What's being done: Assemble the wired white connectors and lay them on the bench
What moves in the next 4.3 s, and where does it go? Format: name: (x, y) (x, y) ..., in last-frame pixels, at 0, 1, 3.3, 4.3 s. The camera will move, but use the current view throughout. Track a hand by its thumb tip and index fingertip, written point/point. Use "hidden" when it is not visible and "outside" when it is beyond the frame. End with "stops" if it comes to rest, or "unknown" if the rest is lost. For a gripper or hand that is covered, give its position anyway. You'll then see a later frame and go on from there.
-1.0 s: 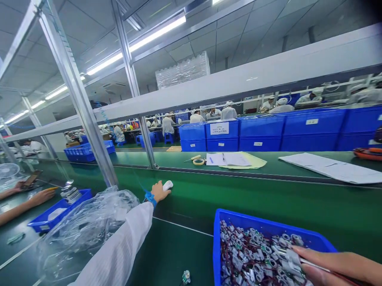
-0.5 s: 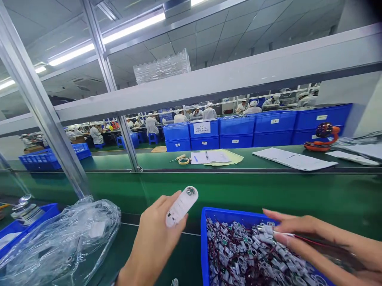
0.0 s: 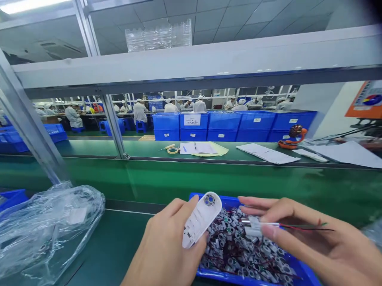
white oblong plastic housing: (202, 219) (218, 236) (314, 198) (314, 198)
white connector with red and black wires: (253, 227) (223, 223) hidden hidden
left hand: (201, 230)/(210, 212) (212, 248)/(217, 220) (209, 249)/(216, 250) (166, 220)/(162, 217)
right hand: (255, 221)/(254, 229) (229, 222)/(226, 233) (310, 252)/(296, 240) (308, 265)/(290, 253)

